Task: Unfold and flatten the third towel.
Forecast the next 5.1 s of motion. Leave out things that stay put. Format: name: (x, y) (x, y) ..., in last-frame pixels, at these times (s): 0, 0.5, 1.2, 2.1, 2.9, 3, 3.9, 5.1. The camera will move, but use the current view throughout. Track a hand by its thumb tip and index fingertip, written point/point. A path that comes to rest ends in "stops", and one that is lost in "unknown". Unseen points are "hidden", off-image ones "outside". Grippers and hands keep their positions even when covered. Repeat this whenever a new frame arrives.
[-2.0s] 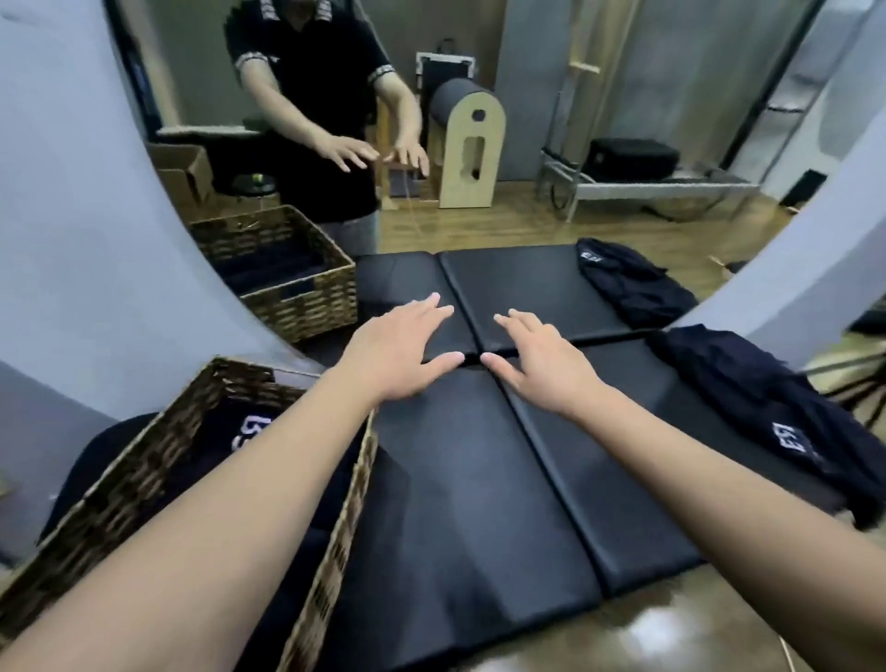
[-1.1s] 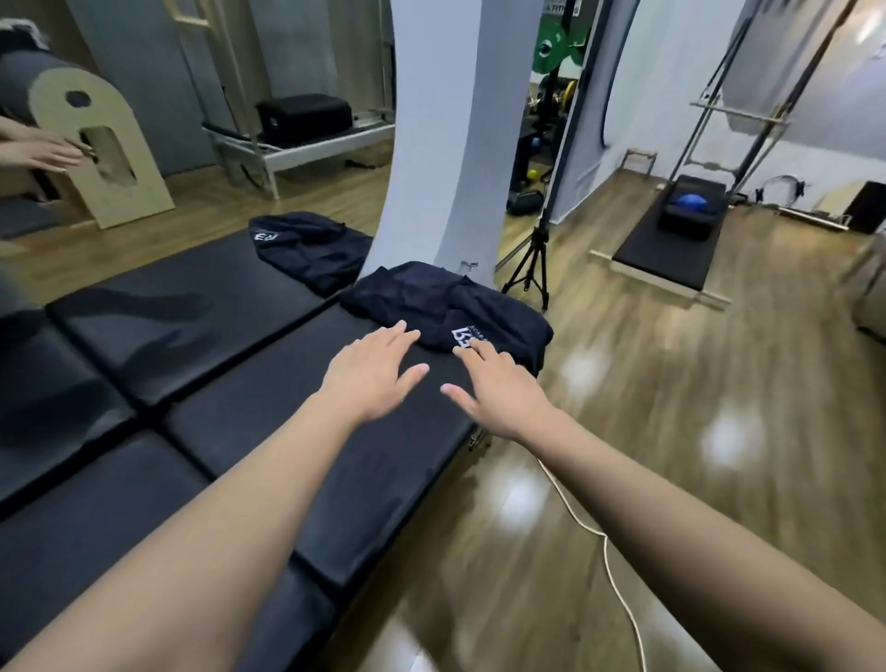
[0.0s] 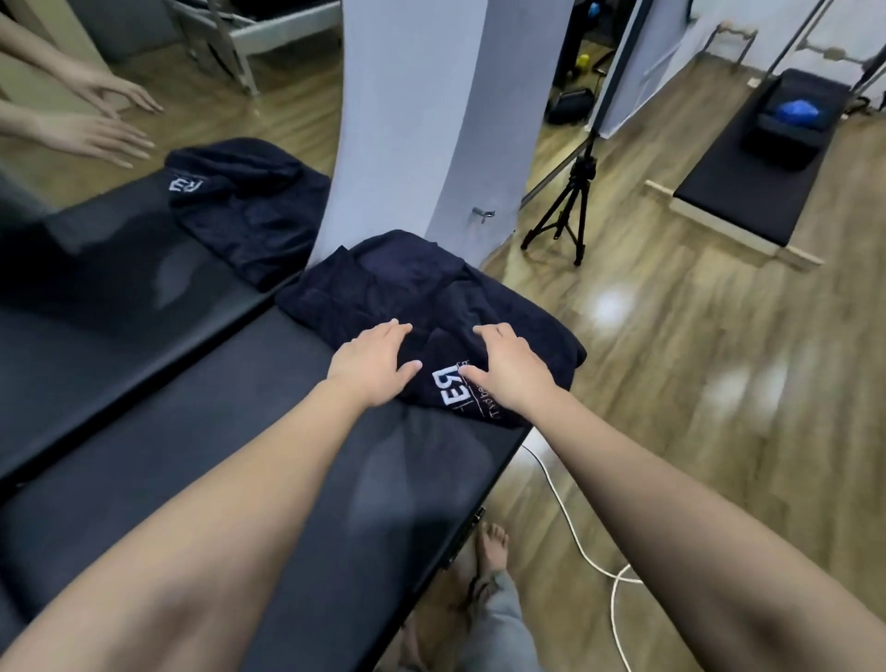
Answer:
navy towel with white logo: (432, 316) (432, 316) (446, 323) (449, 312) (392, 258) (364, 254) outside (94, 497)
left hand: (417, 361)/(405, 323) (455, 327)/(431, 315) (450, 287)/(447, 297) (413, 186)/(411, 209) (279, 23)/(262, 95) outside/(198, 63) unknown
right hand: (461, 368)/(479, 330) (485, 340)/(497, 310) (470, 297)/(467, 303) (446, 252)/(448, 241) (400, 202)/(429, 219) (383, 200)/(416, 223) (51, 297)/(156, 305) outside

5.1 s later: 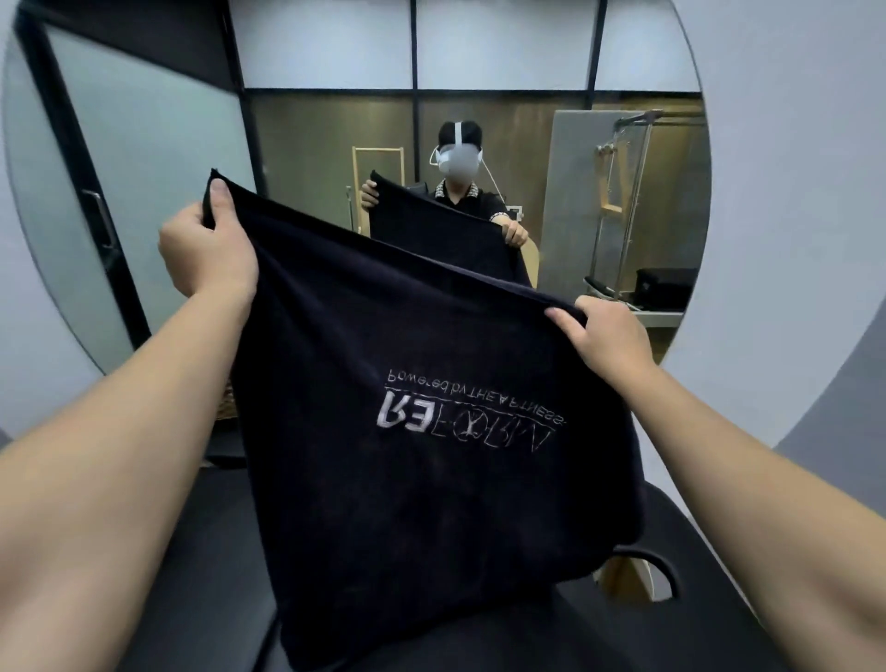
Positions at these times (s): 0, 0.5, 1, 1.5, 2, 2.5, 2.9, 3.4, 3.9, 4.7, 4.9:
navy towel with white logo: (429, 450) (430, 428) (426, 396) (436, 396) (461, 412) (474, 425) (463, 447) (459, 474) (448, 490) (451, 523) (450, 526)
left hand: (211, 181)/(205, 239) (225, 82)/(225, 157) (248, 3)/(235, 81) (247, 18)/(243, 95) (211, 91)/(220, 157) (192, 145)/(203, 197) (152, 190)/(163, 209) (158, 260)/(169, 279) (232, 319)/(241, 340) (288, 367)/(286, 381) (301, 376)/(305, 385)
right hand: (548, 306)/(580, 330) (574, 294)/(611, 320) (594, 329)/(616, 354) (651, 298)/(669, 334) (703, 240)/(708, 287) (727, 211)/(730, 264) (724, 211)/(726, 265) (685, 267)/(692, 313) (598, 315)/(611, 344) (557, 367)/(572, 390) (542, 371)/(557, 386)

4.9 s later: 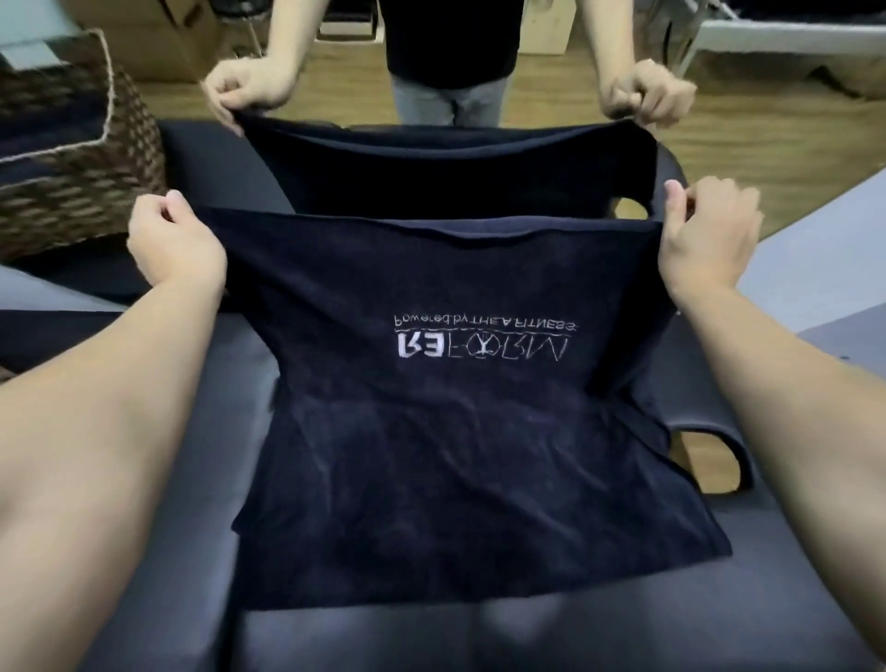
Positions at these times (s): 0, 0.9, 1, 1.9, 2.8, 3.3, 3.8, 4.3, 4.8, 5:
navy towel with white logo: (471, 416) (460, 434) (460, 435) (444, 488) (446, 540) (446, 540) (466, 497) (477, 483) (486, 481) (487, 475)
left hand: (165, 195)/(186, 213) (302, 570)/(243, 566) (289, 580)/(233, 581) outside (249, 671)/(249, 655) (429, 483)/(428, 481) (488, 388)/(479, 351) (502, 375)/(499, 350) (498, 364)/(490, 358) (495, 364)/(490, 365)
right hand: (680, 183)/(693, 213) (562, 599)/(567, 543) (570, 598)/(569, 553) outside/(582, 662) outside (545, 508)/(549, 504) (560, 394)/(572, 363) (599, 380)/(608, 379) (547, 372)/(567, 376) (537, 348)/(565, 370)

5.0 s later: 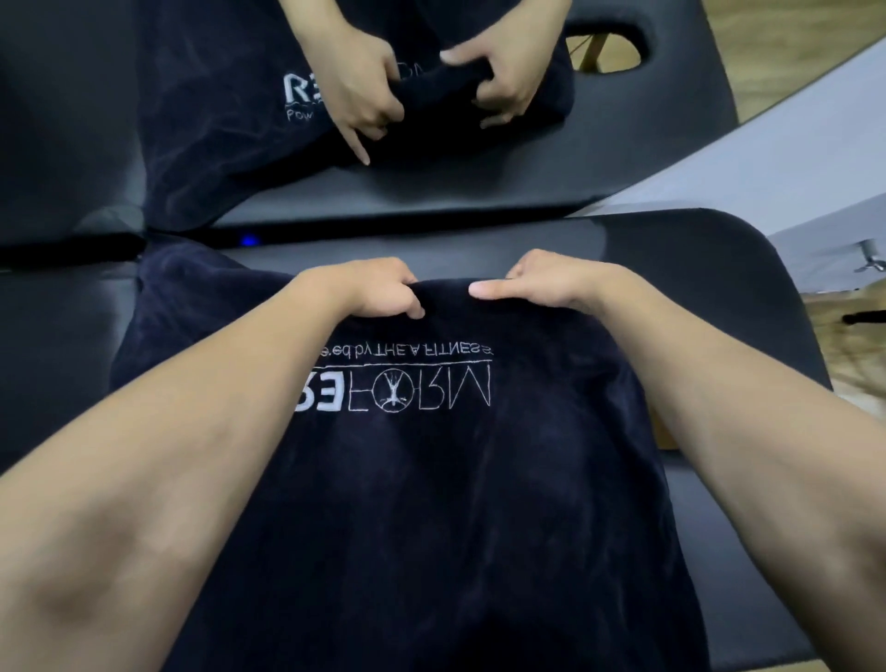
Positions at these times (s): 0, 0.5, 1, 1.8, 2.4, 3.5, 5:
navy towel with white logo: (415, 464) (416, 467) (406, 451) (407, 449) (407, 449) (344, 453) (366, 453)
left hand: (419, 312)/(413, 313) (457, 266)/(424, 296) (444, 258)/(411, 242) (425, 321)/(420, 279) (393, 298)/(375, 256) (165, 270)/(148, 274) (453, 333)/(459, 290)
right hand: (469, 291)/(514, 315) (481, 279)/(496, 333) (502, 280)/(510, 273) (548, 316)/(550, 295) (562, 295)/(582, 261) (193, 310)/(187, 280) (543, 301)/(562, 283)

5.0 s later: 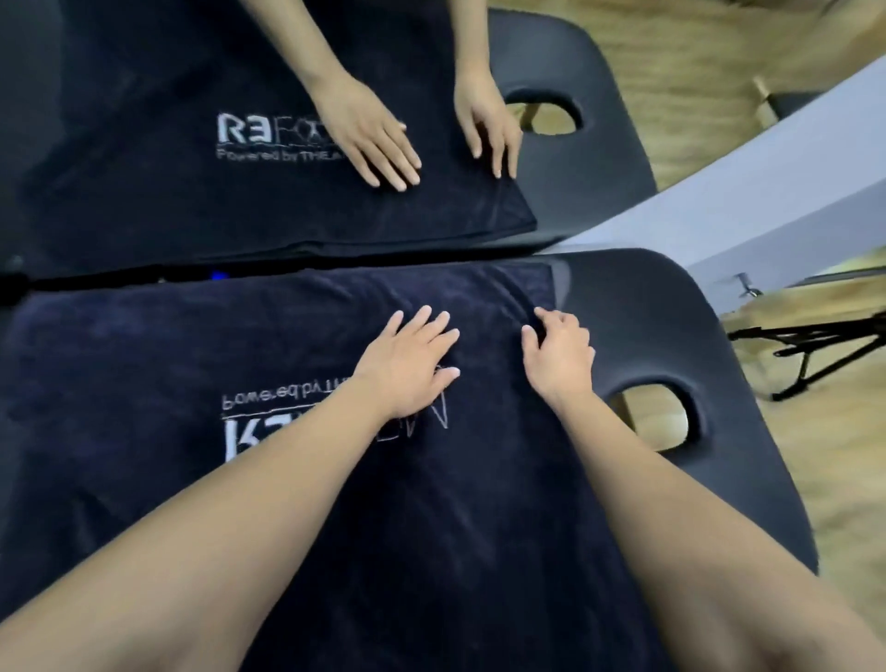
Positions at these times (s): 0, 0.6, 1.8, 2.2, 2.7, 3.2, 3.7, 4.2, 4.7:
navy towel with white logo: (374, 492) (441, 478) (326, 517) (326, 517) (326, 517) (359, 515) (377, 518) (388, 538) (390, 568)
left hand: (455, 364)/(454, 322) (531, 348)/(522, 308) (504, 485)/(485, 438) (499, 655)/(494, 611) outside outside outside outside outside
right hand: (529, 330)/(541, 314) (543, 304)/(561, 311) (569, 485)/(566, 439) (601, 621)/(602, 567) outside outside outside/(618, 663) outside outside

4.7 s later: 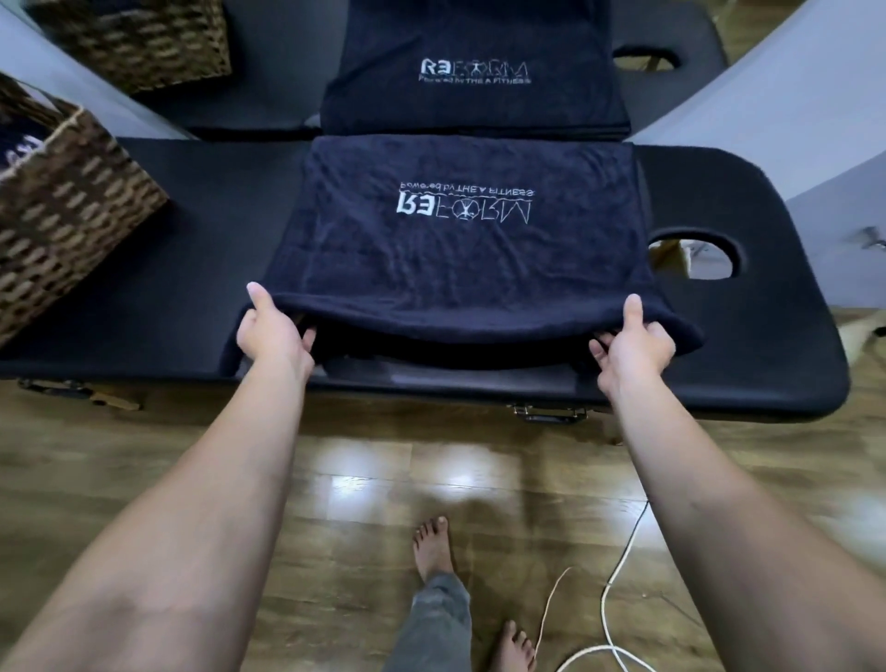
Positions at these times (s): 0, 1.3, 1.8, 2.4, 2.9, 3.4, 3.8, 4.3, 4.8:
navy towel with white logo: (468, 249) (462, 219) (463, 208) (470, 181) (461, 205) (460, 206) (460, 202) (460, 193) (445, 263)
left hand: (253, 277)/(280, 289) (374, 232)/(363, 225) (370, 173)/(344, 183) (367, 79)/(351, 106) (399, 163)/(387, 169) (395, 160)/(375, 143) (355, 187)/(335, 176) (310, 213)/(293, 229) (273, 293)/(253, 304)
right hand: (636, 295)/(623, 313) (598, 171)/(590, 185) (623, 164)/(613, 183) (622, 102)/(610, 117) (534, 167)/(537, 163) (542, 164)/(557, 149) (566, 190)/(590, 181) (596, 216)/(626, 216) (612, 296)/(637, 300)

